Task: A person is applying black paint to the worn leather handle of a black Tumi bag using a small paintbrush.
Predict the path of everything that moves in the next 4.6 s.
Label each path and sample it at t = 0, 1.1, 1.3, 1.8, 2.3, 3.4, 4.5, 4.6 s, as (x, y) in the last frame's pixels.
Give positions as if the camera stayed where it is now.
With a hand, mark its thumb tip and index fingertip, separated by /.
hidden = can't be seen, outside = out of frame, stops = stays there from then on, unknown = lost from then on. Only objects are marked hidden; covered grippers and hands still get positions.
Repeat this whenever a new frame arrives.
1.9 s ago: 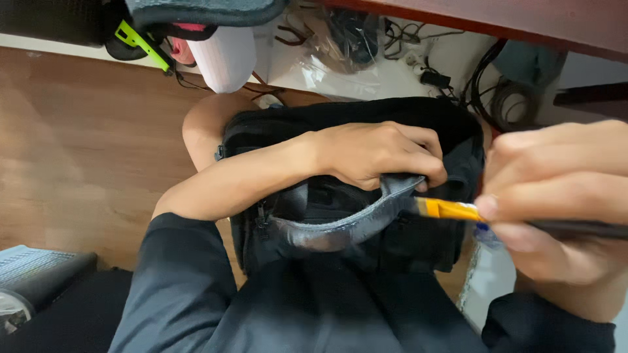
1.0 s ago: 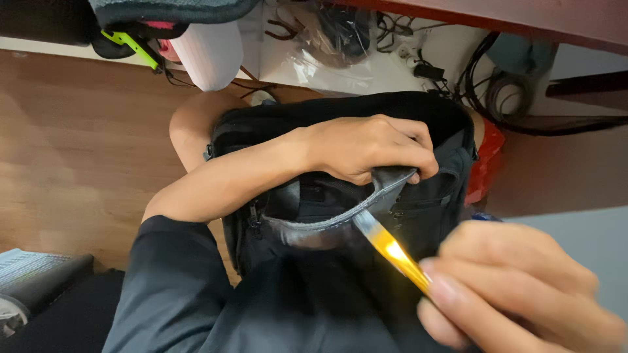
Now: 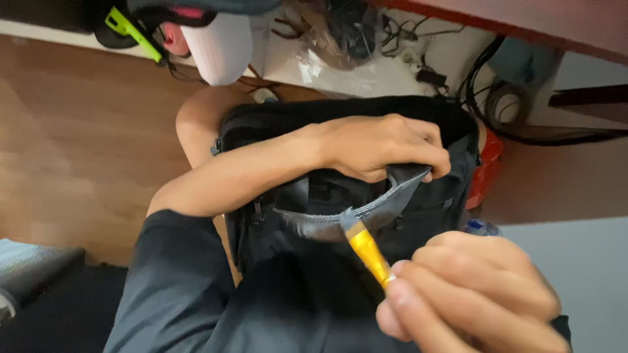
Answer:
black paintbrush with gold ferrule: (404, 306) (517, 237) (550, 231) (551, 237) (540, 234) (530, 209) (505, 236) (569, 199)
black bag with leather handle: (348, 192) (363, 187) (365, 185) (375, 183) (376, 182) (407, 166) (367, 174) (360, 175)
left hand: (389, 161)/(431, 176) (431, 176)/(437, 176) (434, 178)/(438, 178) (436, 179)/(437, 177) (426, 171)/(435, 176) (444, 135)/(442, 166) (439, 150)/(445, 162) (433, 153)/(443, 164)
right hand: (383, 307)/(395, 294) (488, 218)/(474, 216) (523, 220)/(511, 221) (522, 213)/(508, 211) (520, 222)/(491, 210) (483, 186)/(481, 170) (450, 203)/(460, 184) (560, 218)/(549, 190)

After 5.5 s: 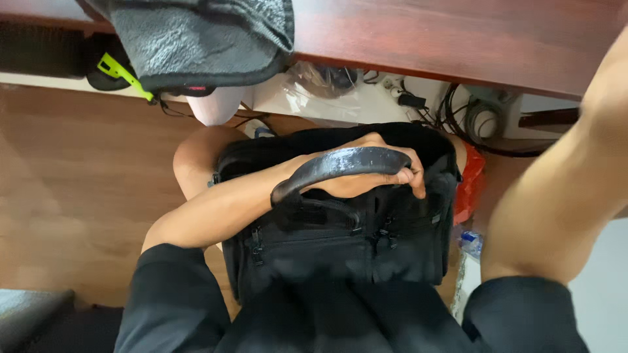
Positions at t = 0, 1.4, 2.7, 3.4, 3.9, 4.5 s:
black paintbrush with gold ferrule: hidden (388, 273) (347, 291) (465, 269) (522, 222) (548, 203)
black bag with leather handle: (339, 211) (332, 210) (324, 215) (351, 209) (370, 205) (371, 215)
left hand: (409, 180)/(414, 192) (418, 181)/(422, 195) (416, 176)/(417, 189) (429, 177)/(433, 190) (430, 182)/(438, 182) (431, 190)/(439, 187)
right hand: outside/(607, 103) (358, 263)/(371, 252) (314, 268)/(332, 267) (431, 242)/(438, 225) (500, 197)/(478, 202) (531, 179)/(498, 206)

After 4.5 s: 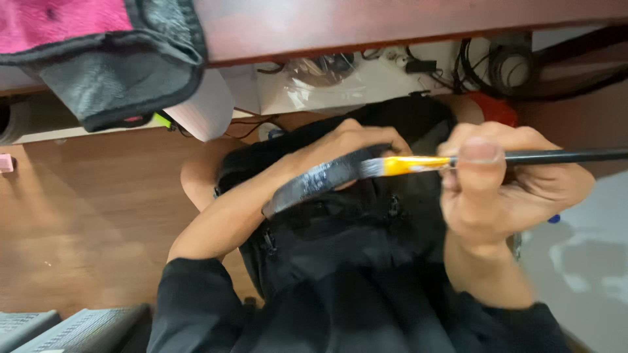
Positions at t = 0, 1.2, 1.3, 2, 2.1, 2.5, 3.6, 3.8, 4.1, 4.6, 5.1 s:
black paintbrush with gold ferrule: (505, 158) (505, 236) (494, 239) (475, 258) (478, 250) (560, 179) (558, 207) (535, 178) (528, 142) (534, 164) (517, 174)
black bag with leather handle: (343, 201) (383, 175) (382, 174) (377, 178) (378, 178) (371, 175) (375, 207) (374, 203) (368, 195) (356, 191) (351, 190)
left hand: (399, 164)/(413, 159) (399, 181)/(408, 194) (400, 182)/(404, 195) (398, 187)/(405, 191) (394, 184)/(401, 190) (394, 121)/(408, 142) (404, 172)/(423, 183) (404, 171)/(428, 191) (402, 180)/(427, 170) (403, 174)/(418, 175) (387, 179)/(345, 186)
right hand: (474, 135)/(460, 170) (451, 236)/(446, 215) (431, 243)/(429, 214) (399, 259)/(405, 229) (417, 232)/(416, 215) (549, 175)/(541, 168) (520, 214)/(516, 179) (472, 191)/(478, 155) (513, 151)/(494, 125) (506, 185)/(487, 144) (478, 203)/(474, 157)

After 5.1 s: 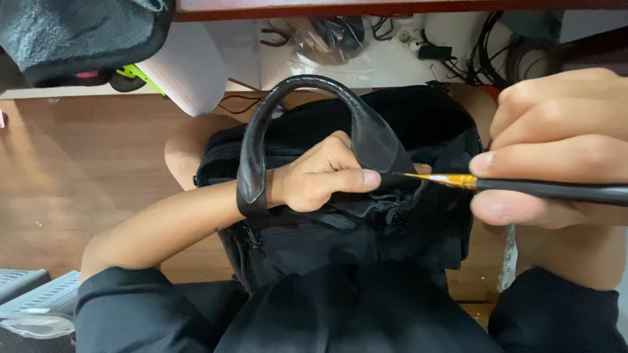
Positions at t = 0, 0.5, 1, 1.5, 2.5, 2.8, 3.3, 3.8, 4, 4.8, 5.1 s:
black paintbrush with gold ferrule: (525, 187) (509, 132) (501, 109) (531, 118) hidden hidden hidden (547, 122) (510, 123) (500, 91) (469, 75)
black bag with leather handle: (339, 184) (336, 184) (342, 184) (344, 182) (321, 184) (316, 188) (318, 192) (320, 189) (323, 182) stops
left hand: (378, 177)/(333, 180) (385, 206)/(336, 209) (376, 226)/(353, 229) (375, 233)/(346, 230) (375, 227)/(383, 238) (370, 230)/(379, 232) (366, 231)/(352, 234) (371, 216)/(336, 225) (373, 213)/(343, 222) (374, 213)/(344, 222) (374, 214)/(348, 222)
right hand: (476, 215)/(478, 162) (426, 177)/(423, 171) (412, 169)/(412, 155) (447, 190)/(429, 164) unknown

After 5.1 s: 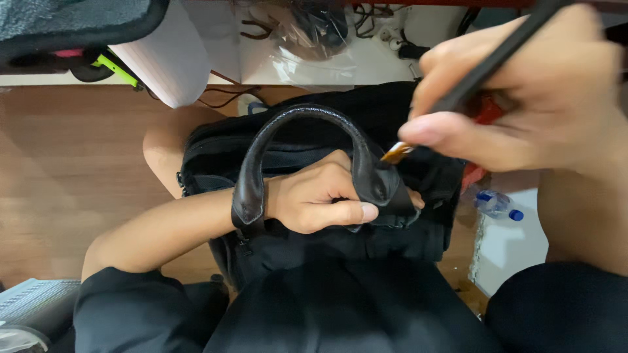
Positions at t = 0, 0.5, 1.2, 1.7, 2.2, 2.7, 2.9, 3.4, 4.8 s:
black paintbrush with gold ferrule: (476, 76) (502, 96) (441, 96) (487, 52) (514, 111) (489, 102) (479, 78) (470, 59) (509, 260)
black bag with leather handle: (320, 180) (318, 180) (317, 177) (321, 175) (345, 170) (345, 170) (349, 171) (347, 170) (354, 168)
left hand: (376, 213)/(346, 221) (377, 214)/(355, 215) (372, 209)/(340, 208) (370, 207)/(344, 212) (367, 214)/(363, 215) (364, 219)/(353, 222) (366, 221)/(406, 217) (364, 223)/(406, 222) (365, 220)/(411, 212)
right hand: (401, 150)/(411, 134) (414, 171)/(420, 147) (384, 177)/(401, 155) (397, 143)/(406, 127) (425, 187)/(429, 168) (419, 202)/(417, 189) (425, 153)/(416, 135) (422, 120)/(414, 119) (444, 255)/(446, 223)

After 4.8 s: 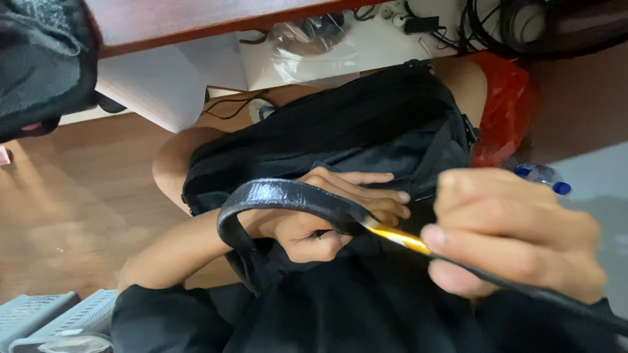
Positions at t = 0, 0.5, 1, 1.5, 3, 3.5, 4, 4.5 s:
black paintbrush with gold ferrule: (491, 277) (501, 290) (498, 195) (445, 106) (467, 234) (430, 243) (399, 260) (387, 282)
black bag with leather handle: (332, 178) (331, 181) (307, 185) (288, 193) (290, 202) stops
left hand: (348, 232)/(398, 219) (346, 231)/(398, 213) (351, 204)/(334, 208) (354, 204)/(332, 206) (368, 190)/(340, 196) (371, 190)/(349, 192) (371, 190)/(354, 189) (375, 188)/(355, 189)
right hand: (419, 273)/(421, 237) (447, 292)/(446, 249) (445, 205)/(440, 185) (368, 150)/(401, 146) (411, 208)/(415, 183) (365, 194)/(367, 170) (332, 203)/(344, 176) (329, 227)/(342, 201)

